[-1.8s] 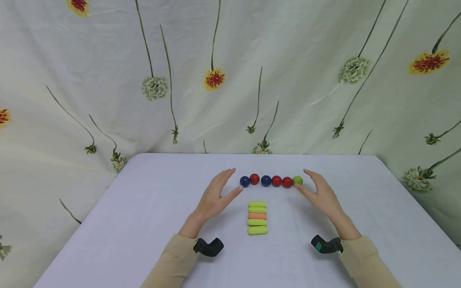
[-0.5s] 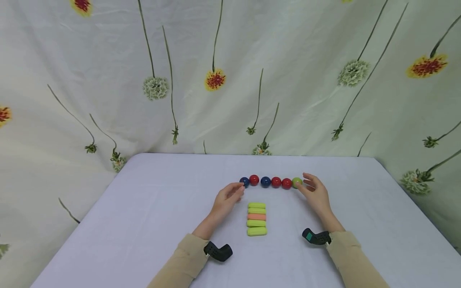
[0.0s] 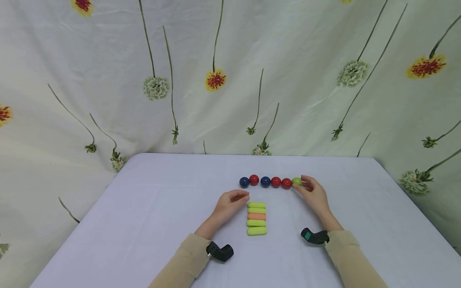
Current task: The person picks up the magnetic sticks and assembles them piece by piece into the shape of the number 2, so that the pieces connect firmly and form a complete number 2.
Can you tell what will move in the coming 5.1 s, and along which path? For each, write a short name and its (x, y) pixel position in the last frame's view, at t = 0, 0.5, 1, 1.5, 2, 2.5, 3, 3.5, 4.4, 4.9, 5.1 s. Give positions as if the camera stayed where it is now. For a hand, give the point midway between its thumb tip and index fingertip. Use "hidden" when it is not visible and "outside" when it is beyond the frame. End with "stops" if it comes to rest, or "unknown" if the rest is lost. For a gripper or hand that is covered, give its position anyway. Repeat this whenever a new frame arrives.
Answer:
green ball: (297, 182) (297, 183) (297, 183) (297, 183) (298, 183) (300, 183) (294, 183) (284, 187) (274, 195) stops
lime green magnetic stick: (256, 205) (256, 205) (258, 205) (258, 205) (255, 203) (254, 198) (254, 195) (254, 194) (256, 196) stops
right hand: (288, 180) (288, 181) (289, 181) (289, 181) (290, 182) (292, 181) (285, 181) (275, 185) (265, 194) stops

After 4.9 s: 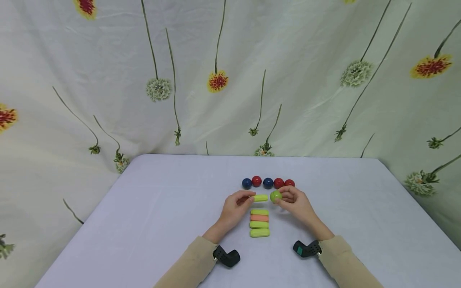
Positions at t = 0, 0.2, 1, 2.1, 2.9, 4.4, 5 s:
left hand: (245, 196) (245, 197) (245, 196) (245, 195) (238, 189) (240, 181) (239, 182)

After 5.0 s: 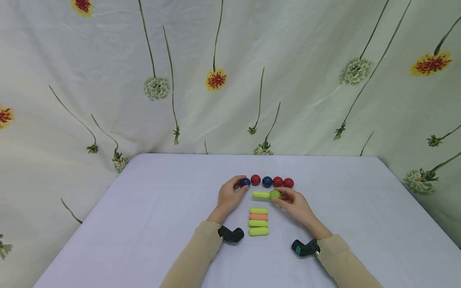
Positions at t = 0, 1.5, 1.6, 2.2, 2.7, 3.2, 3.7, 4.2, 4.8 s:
dark blue ball: (245, 183) (248, 188) stops
left hand: (238, 181) (241, 187) stops
right hand: (265, 195) (267, 191) (266, 191) (267, 191) (267, 191) (268, 190) (269, 190) (269, 191) (273, 189)

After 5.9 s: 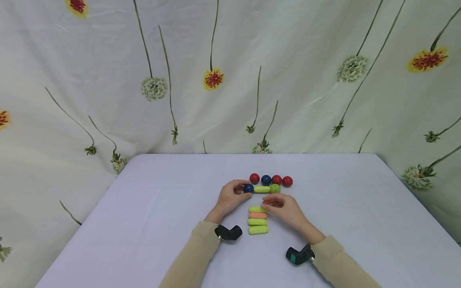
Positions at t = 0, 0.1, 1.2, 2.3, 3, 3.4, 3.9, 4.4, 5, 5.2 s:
lime green magnetic stick: (257, 210) (257, 210) (257, 209) (260, 205) (271, 194) (276, 193) (278, 193) stops
right hand: (253, 203) (253, 204) (253, 207) (255, 203) (266, 196) (270, 195) (273, 196) stops

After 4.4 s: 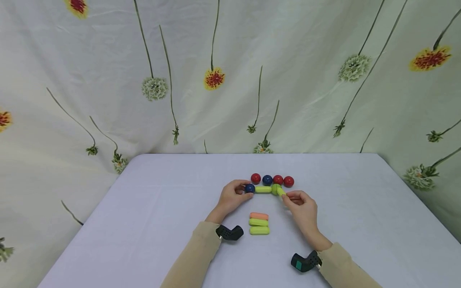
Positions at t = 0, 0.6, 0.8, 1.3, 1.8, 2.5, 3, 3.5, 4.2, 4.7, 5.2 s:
left hand: (242, 188) (242, 188) (242, 188) (242, 188) (242, 188) (242, 188) (243, 188) (243, 188) (244, 187) (243, 183) (242, 177)

